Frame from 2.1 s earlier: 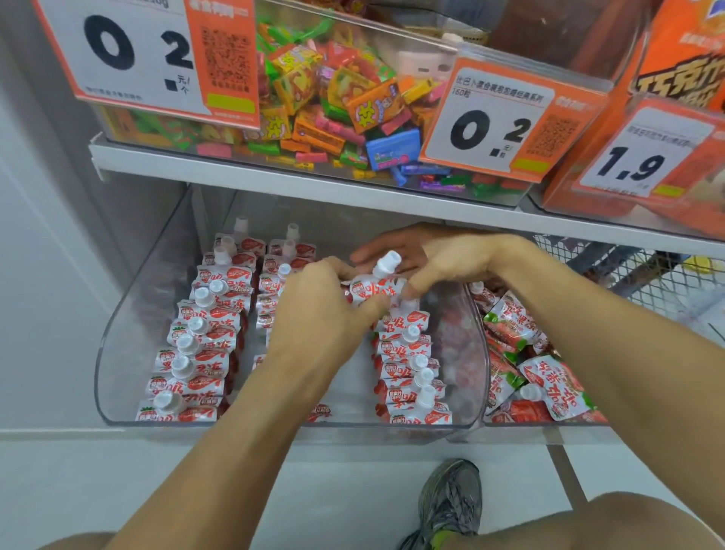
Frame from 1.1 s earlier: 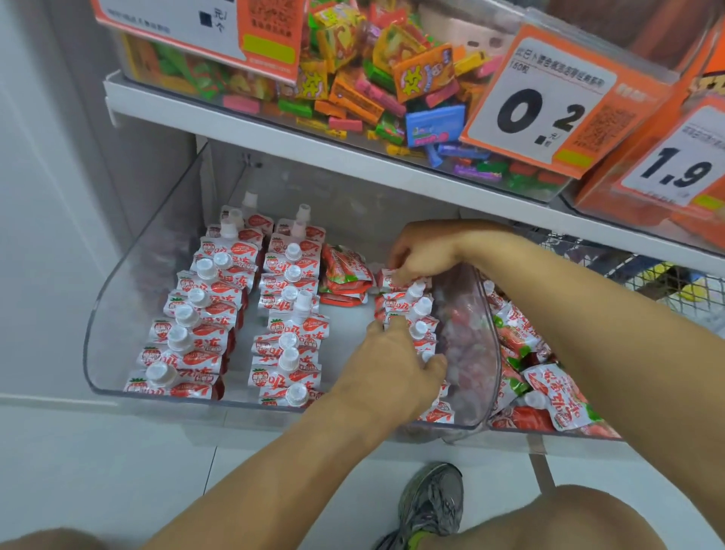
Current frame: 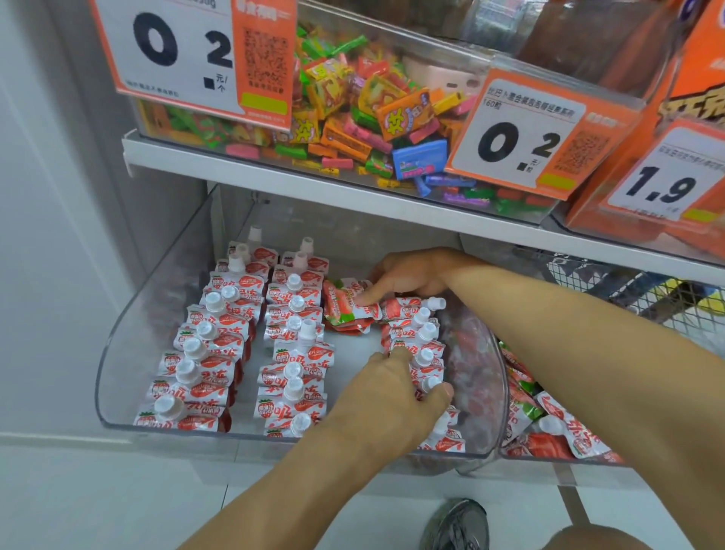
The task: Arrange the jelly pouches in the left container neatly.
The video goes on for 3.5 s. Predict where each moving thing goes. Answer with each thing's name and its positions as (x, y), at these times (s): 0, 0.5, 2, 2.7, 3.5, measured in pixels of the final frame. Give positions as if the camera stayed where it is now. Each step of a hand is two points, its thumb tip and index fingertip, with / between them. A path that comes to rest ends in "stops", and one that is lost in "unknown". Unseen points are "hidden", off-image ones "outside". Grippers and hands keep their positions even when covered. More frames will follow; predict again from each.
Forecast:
red and white jelly pouch: (349, 302) (360, 301) (398, 291) stops
right hand: (359, 310)/(367, 310) (365, 299)/(367, 264) (388, 321)/(399, 274) (372, 269)/(386, 263) (397, 276)/(403, 281)

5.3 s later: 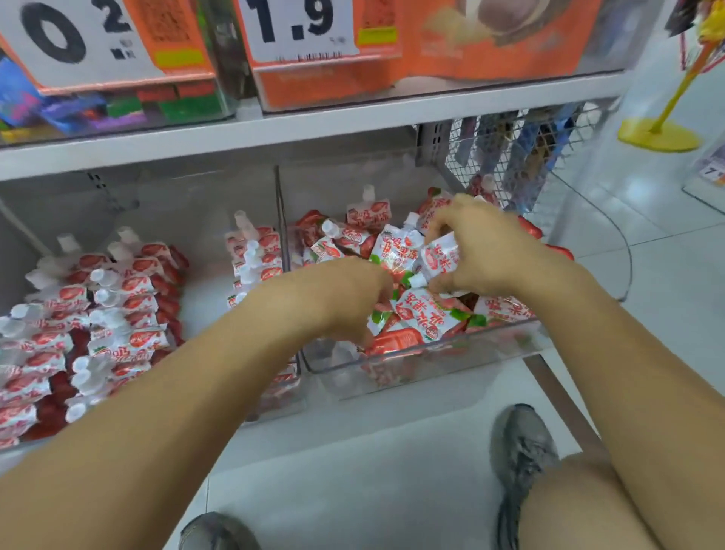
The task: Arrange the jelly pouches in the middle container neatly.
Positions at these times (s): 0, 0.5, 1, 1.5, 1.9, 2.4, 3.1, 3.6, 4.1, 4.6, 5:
red and white jelly pouch: (378, 320) (374, 307) (369, 292) (395, 284) (377, 311) (398, 326) (367, 324) (373, 326) (381, 328) (379, 330) (375, 331)
red and white jelly pouch: hidden hidden hidden (474, 264) (463, 290) (462, 277) (505, 241) (505, 241) (505, 241) hidden hidden
red and white jelly pouch: hidden hidden hidden hidden hidden hidden (409, 299) (401, 309) (445, 207) (440, 203) (440, 203)
red and white jelly pouch: hidden hidden hidden hidden hidden hidden hidden hidden (397, 287) (375, 311) (374, 305)
right hand: (424, 296)/(426, 248) (376, 319)/(383, 269) (406, 345)/(407, 303) (448, 297)/(433, 282) (456, 312)/(415, 293) (489, 254)/(471, 235) (391, 308)/(381, 306) (395, 336)/(368, 299) (433, 233)/(423, 185) (389, 341)/(347, 312) (389, 312)/(384, 303)

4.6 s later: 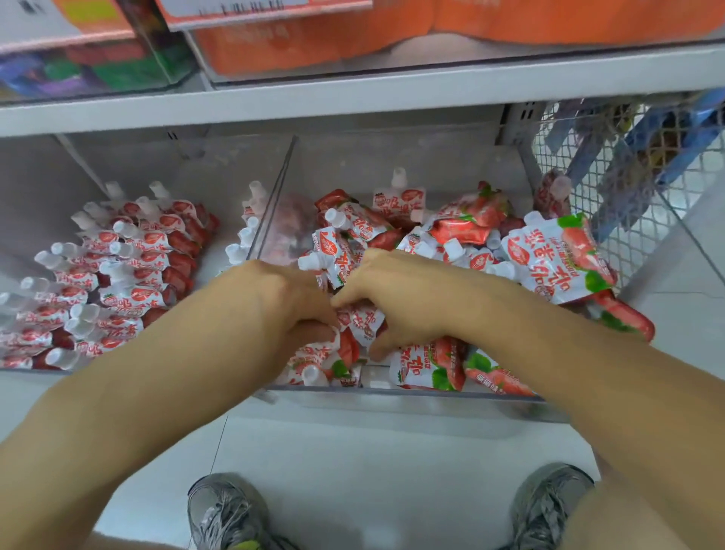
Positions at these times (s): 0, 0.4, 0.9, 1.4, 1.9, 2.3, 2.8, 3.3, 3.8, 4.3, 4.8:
red and white jelly pouch: (362, 322) (362, 315) (378, 279) (358, 298) (337, 317) (333, 315) (208, 367) (215, 361) (331, 325) (335, 346) (335, 346)
red and white jelly pouch: hidden (336, 246) (336, 246) (336, 246) (336, 246) (336, 246) (318, 278) (321, 275) (351, 233) (346, 233) (347, 275)
right hand: (368, 360)/(336, 313) (375, 329)/(378, 314) (367, 302)/(371, 267) (337, 301)/(366, 281) (342, 335)/(311, 297) (354, 298)/(340, 278) (334, 293)/(297, 272) (312, 270)/(324, 259) (348, 292)/(353, 282) (344, 237)/(355, 212) (337, 289)/(320, 265)

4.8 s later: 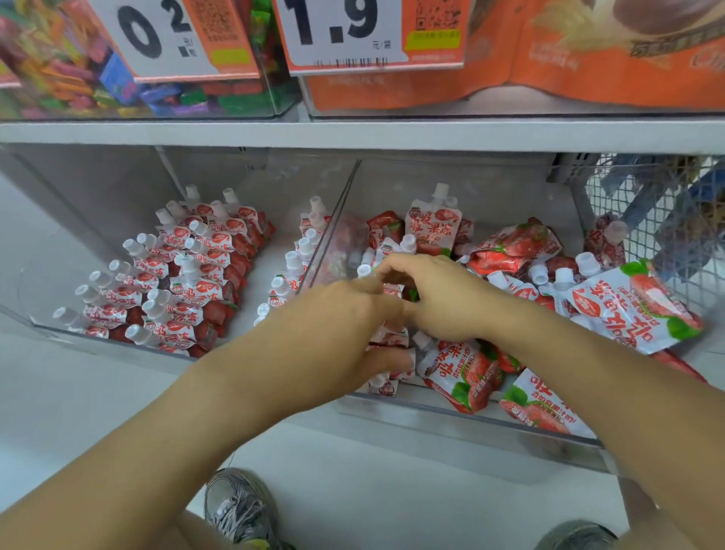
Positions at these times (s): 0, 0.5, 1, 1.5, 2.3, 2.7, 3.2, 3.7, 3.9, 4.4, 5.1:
red and white jelly pouch: (391, 293) (383, 299) (375, 306) (389, 306) hidden hidden hidden hidden hidden hidden hidden
red and white jelly pouch: hidden (397, 257) (397, 257) (397, 257) (380, 264) (387, 271) (400, 270) (343, 342) (342, 349) (349, 346) (362, 341)
left hand: (415, 358)/(413, 323) (337, 323)/(369, 315) (372, 365)/(392, 352) (389, 329)/(379, 293) (393, 354)/(386, 328) (415, 334)/(413, 273) (357, 290)/(387, 277) (306, 326)/(354, 295) (314, 328)/(357, 300) (319, 321)/(360, 298) (340, 304)/(378, 295)
right hand: (382, 305)/(369, 281) (379, 306)/(374, 285) (370, 325)/(386, 308) (360, 326)/(369, 294) (382, 275)/(384, 255) (371, 276)/(406, 287) (417, 256)/(398, 230) (414, 314)/(367, 230) (412, 307)/(377, 234) (432, 298)/(386, 251) (382, 279)/(392, 256)

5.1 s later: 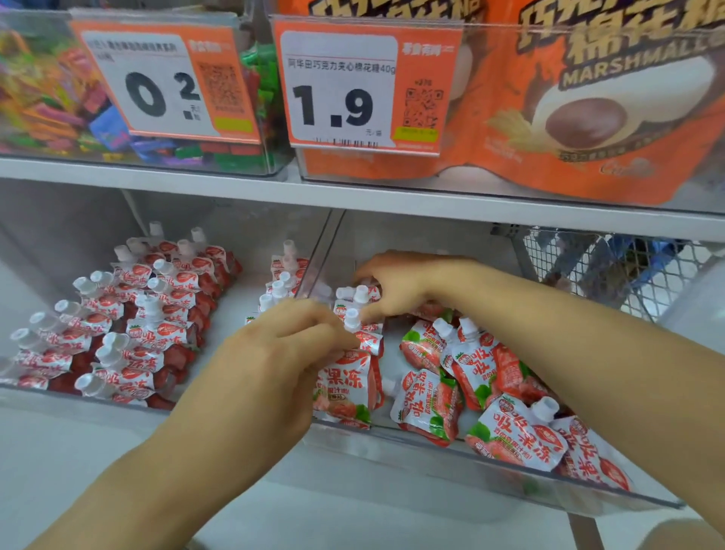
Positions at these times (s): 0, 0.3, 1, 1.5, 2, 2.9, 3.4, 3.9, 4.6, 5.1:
red and white jelly pouch: (346, 386) (341, 377) (340, 366) (340, 359) (367, 281) (359, 297) (356, 309) (356, 309) hidden hidden
red and white jelly pouch: hidden hidden hidden hidden hidden (402, 315) (402, 315) (402, 315) (419, 285) (403, 283)
left hand: (323, 349)/(361, 340) (316, 347)/(348, 340) (309, 335)/(345, 326) (317, 323)/(347, 319) (341, 264)/(358, 245) (393, 346)/(380, 318) (318, 347)/(329, 291) (305, 335)/(317, 269) (363, 299)/(365, 273) (380, 300)/(382, 281)
right hand: (354, 320)/(362, 299) (375, 323)/(350, 300) (384, 326)/(338, 295) (357, 294)/(353, 286) (391, 326)/(350, 278) (365, 287)/(360, 280) (350, 290)/(362, 292) (364, 302)/(358, 297) (416, 306)/(417, 270) (401, 272)/(399, 268)

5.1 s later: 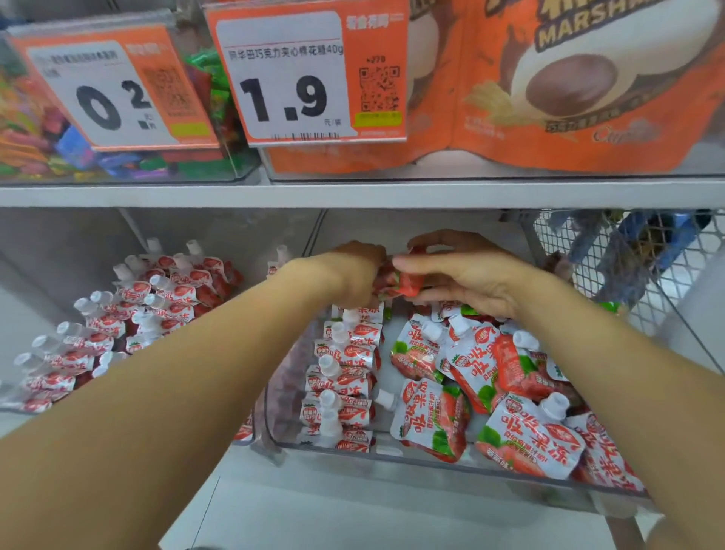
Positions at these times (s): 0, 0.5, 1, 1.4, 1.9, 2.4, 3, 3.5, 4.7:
red and white jelly pouch: (399, 281) (410, 237) (359, 266) (351, 280) (362, 270) (362, 270) (362, 270) hidden hidden
red and white jelly pouch: hidden (410, 279) hidden hidden hidden hidden (403, 287) (410, 266) (368, 268)
left hand: (379, 300)/(380, 280) (366, 296)/(368, 284) (378, 321)/(360, 296) (297, 302)/(311, 259) (297, 300)/(311, 256) (296, 301)/(305, 247) (328, 265)/(333, 243) (358, 262)/(369, 239) (359, 268)/(365, 264)
right hand: (394, 270)/(394, 265) (389, 253)/(400, 236) (350, 273)/(366, 263) (361, 276)/(342, 270) (375, 262)/(372, 251) (350, 285)/(353, 287) (406, 276)/(407, 267) (403, 247)/(434, 254) (365, 268)/(364, 263)

